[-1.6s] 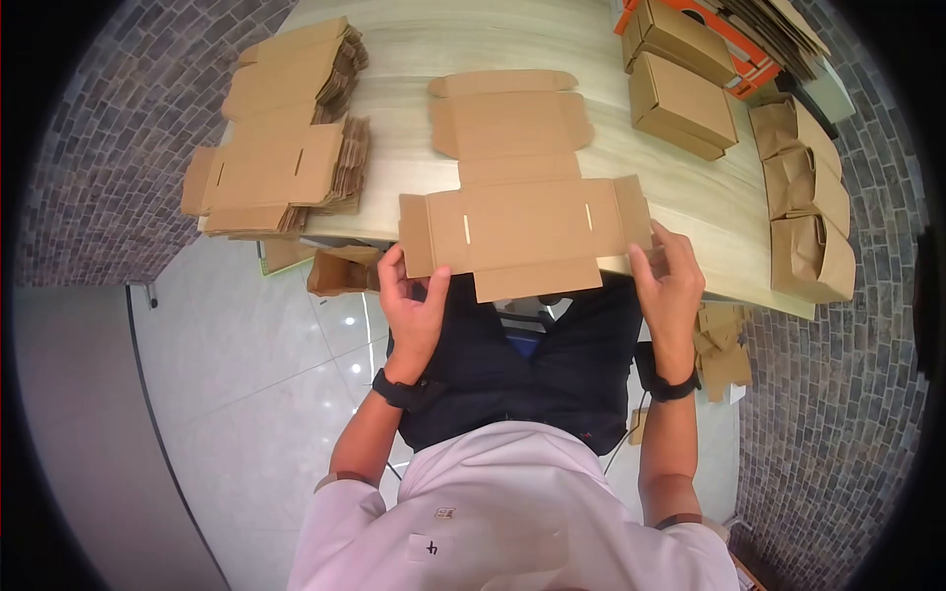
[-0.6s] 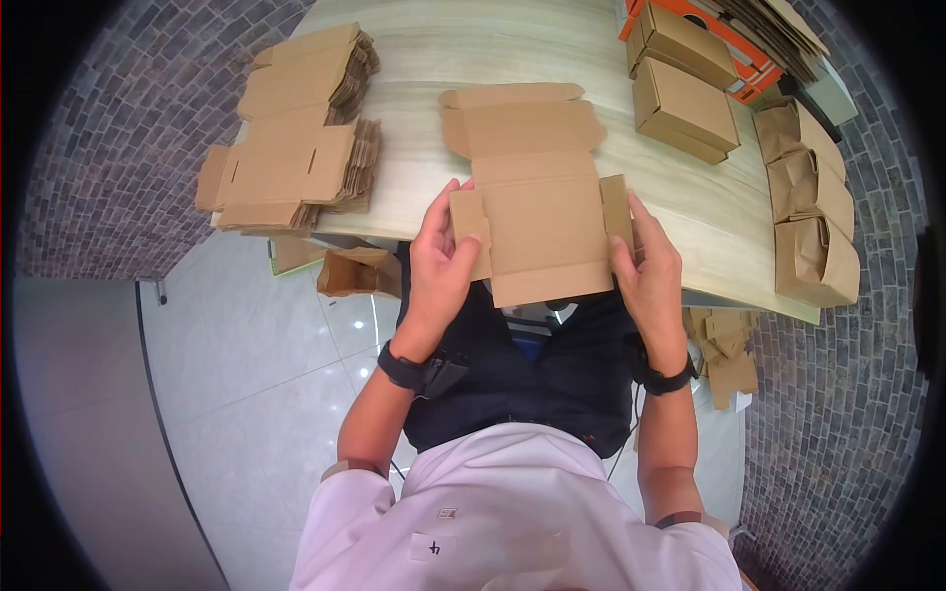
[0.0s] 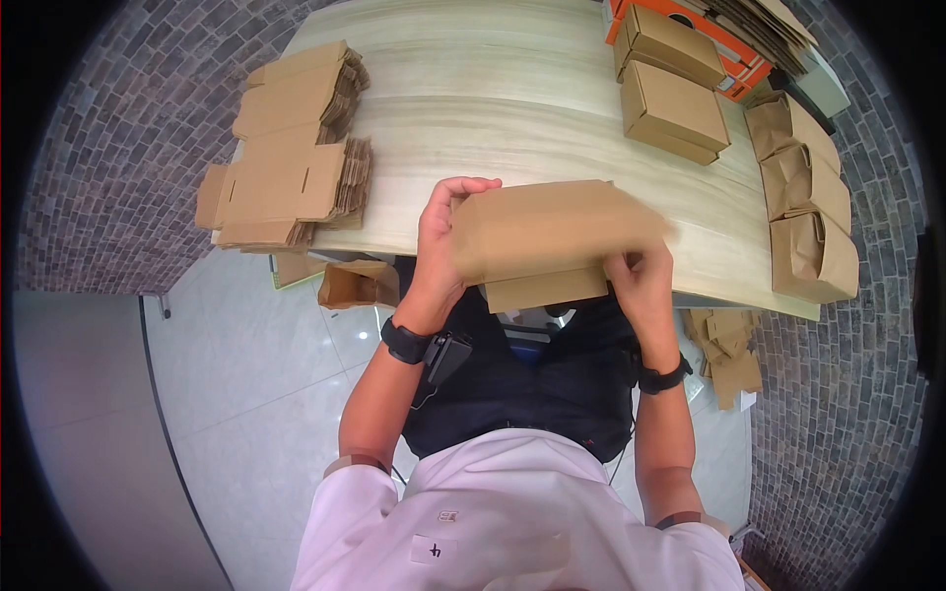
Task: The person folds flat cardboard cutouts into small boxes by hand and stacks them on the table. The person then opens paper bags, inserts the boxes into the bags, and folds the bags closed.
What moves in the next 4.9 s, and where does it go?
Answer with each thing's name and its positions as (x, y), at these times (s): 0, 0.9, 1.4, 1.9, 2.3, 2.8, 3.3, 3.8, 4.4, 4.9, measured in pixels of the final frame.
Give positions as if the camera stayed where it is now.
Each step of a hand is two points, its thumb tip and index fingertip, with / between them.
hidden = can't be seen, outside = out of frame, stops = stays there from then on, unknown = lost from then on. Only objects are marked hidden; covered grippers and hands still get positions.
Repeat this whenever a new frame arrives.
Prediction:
brown cardboard folding box: (550, 239) (547, 237) (552, 244) (545, 239) (543, 242) (534, 237) (523, 210) (516, 208) (520, 225) (521, 225)
left hand: (492, 211)/(485, 176) (487, 228)/(491, 174) (518, 243)/(484, 184) (500, 230)/(474, 178) (506, 231)/(480, 186) (496, 258)/(460, 166) (516, 270)/(447, 172) (429, 228)/(429, 171) (455, 248)/(448, 181) (448, 241)/(433, 180)
right hand: (612, 247)/(619, 204) (616, 247)/(616, 202) (603, 243)/(607, 222) (602, 248)/(602, 220) (603, 242)/(602, 188) (609, 225)/(595, 179) (596, 225)/(581, 182) (588, 225)/(578, 181) (586, 236)/(571, 187) (587, 239)/(567, 192)

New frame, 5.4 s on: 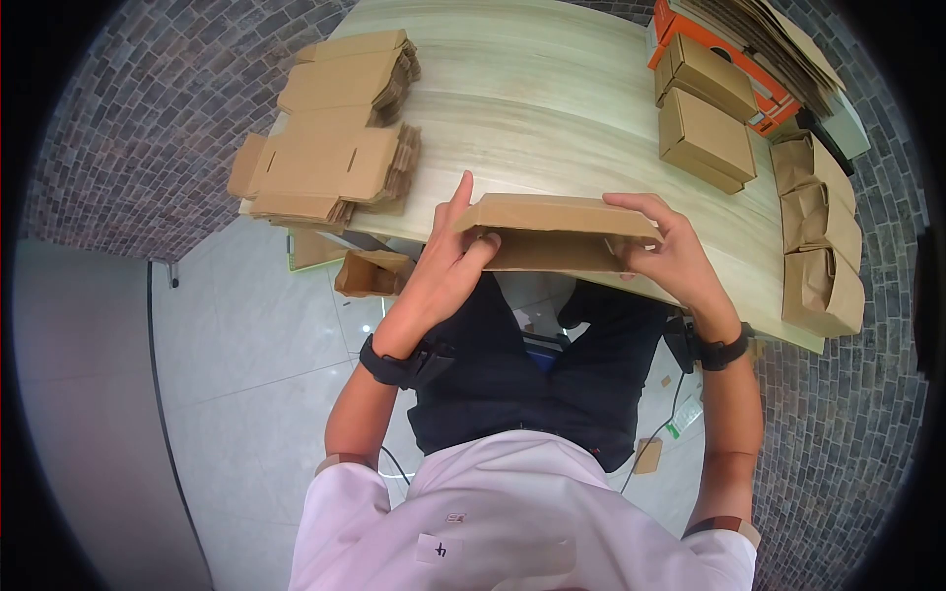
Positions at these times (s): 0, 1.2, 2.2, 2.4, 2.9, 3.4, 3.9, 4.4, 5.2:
brown cardboard folding box: (559, 232) (546, 216) (542, 217) (542, 215) (542, 217) (544, 223) (536, 220) (535, 216) (542, 214)
left hand: (488, 241)/(462, 175) (478, 226)/(472, 175) (478, 211)/(446, 139) (477, 212)/(447, 137) (484, 210)/(443, 147) (493, 221)/(439, 153) (484, 213)/(441, 157) (472, 220)/(457, 170) (497, 201)/(486, 163)
right hand: (630, 255)/(604, 201) (622, 247)/(610, 177) (614, 252)/(604, 182) (609, 256)/(602, 183) (609, 253)/(600, 182) (602, 250)/(598, 182) (602, 236)/(596, 179) (598, 227)/(600, 183) (600, 229)/(596, 176)

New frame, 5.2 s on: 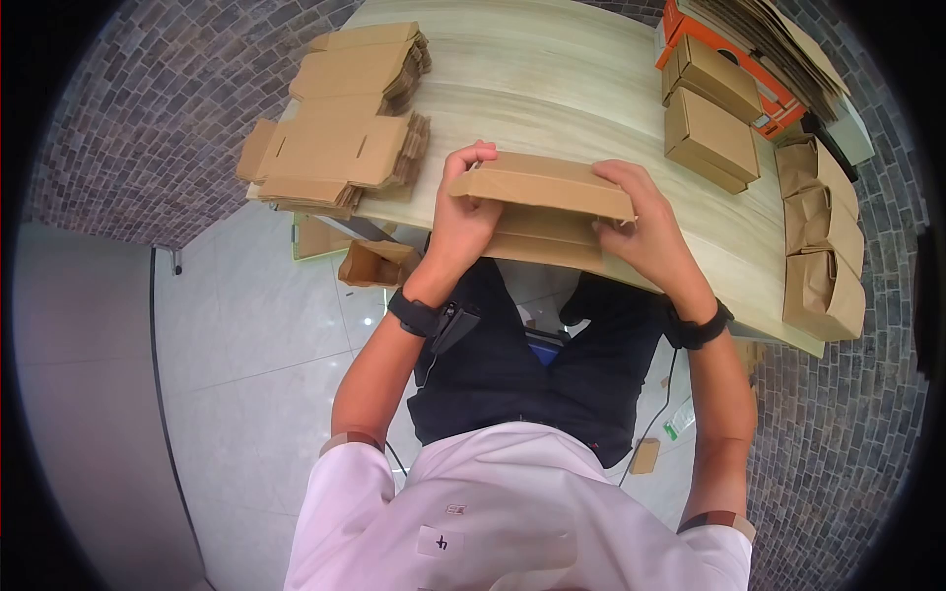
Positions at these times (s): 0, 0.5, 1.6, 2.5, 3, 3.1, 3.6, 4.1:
brown cardboard folding box: (547, 204) (556, 183) (560, 184) (557, 189) (552, 187) (548, 187) (546, 187) (536, 190)
left hand: (503, 191)/(494, 153) (462, 216)/(508, 145) (528, 164)/(523, 159) (540, 182)/(514, 164) (547, 187)/(514, 165) (551, 188)/(514, 162) (550, 184)/(515, 166) (545, 180)/(523, 163)
right hand: (604, 221)/(601, 169) (610, 195)/(603, 165) (646, 179)/(628, 156) (635, 208)/(623, 171) (630, 179)/(609, 158) (625, 187)/(606, 158) (549, 171)/(534, 122) (489, 177)/(462, 165)

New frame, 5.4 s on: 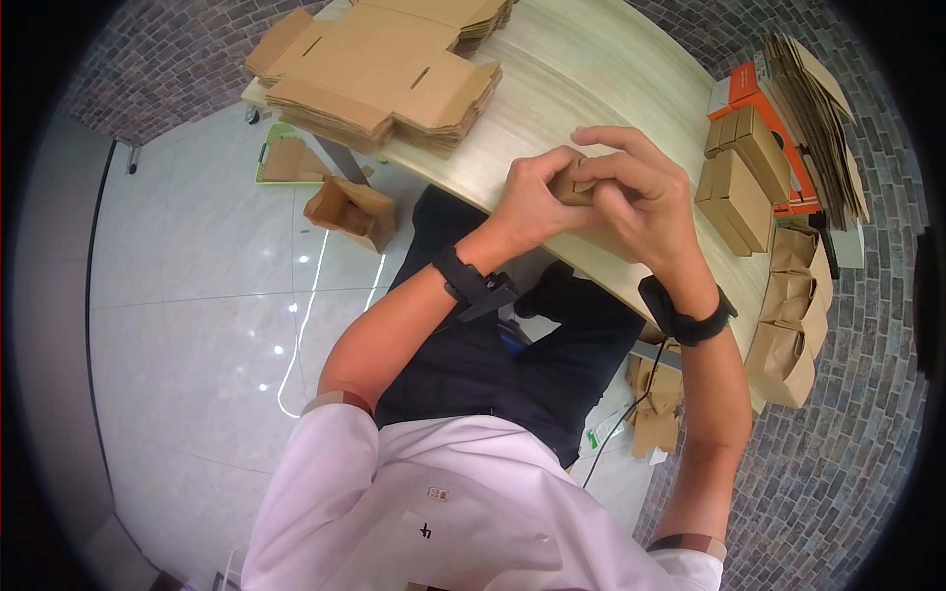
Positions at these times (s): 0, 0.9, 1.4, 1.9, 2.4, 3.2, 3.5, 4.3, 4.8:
brown cardboard folding box: (594, 192) (599, 197) (597, 197) (599, 199) (612, 213) (641, 215) (637, 223) (664, 241) (670, 246)
left hand: (603, 210)/(586, 180) (599, 213)/(598, 181) (598, 216)/(597, 188) (597, 217)/(593, 189) (586, 217)/(582, 189) (605, 202)/(599, 178) (598, 198)/(594, 180) (602, 307)/(638, 252) (605, 266)/(647, 173)
right hand: (606, 180)/(584, 171) (601, 188)/(586, 181) (603, 198)/(583, 181) (602, 190)/(584, 183) (594, 208)/(562, 167) (687, 209)/(687, 172) (687, 227)/(655, 213) (656, 254)/(677, 223) (634, 291)/(675, 220)

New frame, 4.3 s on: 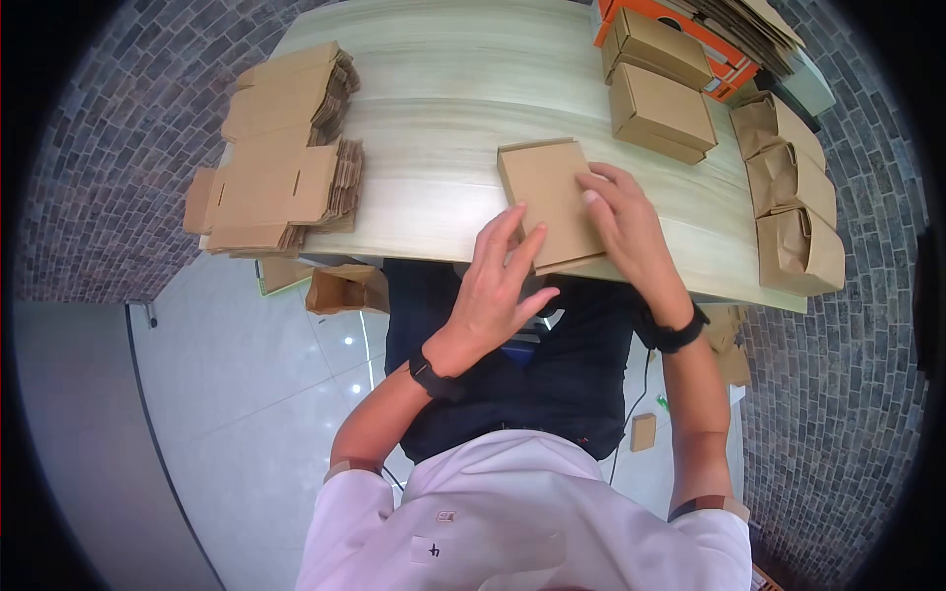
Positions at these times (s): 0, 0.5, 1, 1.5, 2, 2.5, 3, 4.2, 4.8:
brown cardboard folding box: (553, 204) (558, 205) (669, 98) (670, 95) (672, 103) stops
left hand: (548, 293)/(544, 226) (529, 253)/(509, 148) (537, 235)/(513, 154) (654, 76)/(612, 73) (644, 73)/(639, 86) (648, 76)/(644, 88) (642, 78)/(643, 91) (525, 234)/(516, 189) (504, 224)/(500, 211)
right hand: (577, 214)/(586, 172) (573, 262)/(576, 171) (693, 148)/(681, 51) (694, 135)/(674, 65) (704, 132)/(699, 117) (711, 132)/(713, 113) (707, 132)/(708, 117) (273, 245)/(263, 208) (280, 220)/(282, 211)

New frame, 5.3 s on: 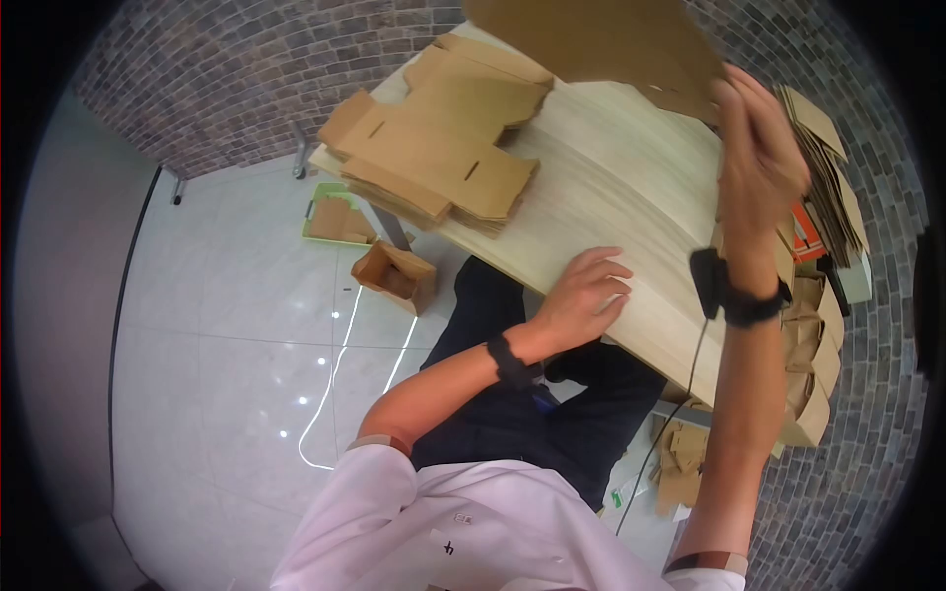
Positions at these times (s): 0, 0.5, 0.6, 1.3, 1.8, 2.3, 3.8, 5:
brown cardboard folding box: (606, 30) (622, 286) (620, 285) (615, 290) (621, 285) (626, 317) (632, 319) (630, 290)
left hand: (621, 302)/(624, 294) (530, 314)/(522, 298) (538, 314)/(529, 286) (557, 330)/(563, 289) (585, 296)/(592, 251) (598, 288)/(607, 249) (626, 342)/(613, 258) (629, 259)/(620, 253)
right hand: (720, 86)/(718, 74) (671, 372)/(677, 361) (683, 371)/(695, 358) (669, 345)/(683, 322) (673, 339)/(687, 314) (672, 338)/(685, 312) (674, 336)/(689, 305) (701, 314)/(702, 283)

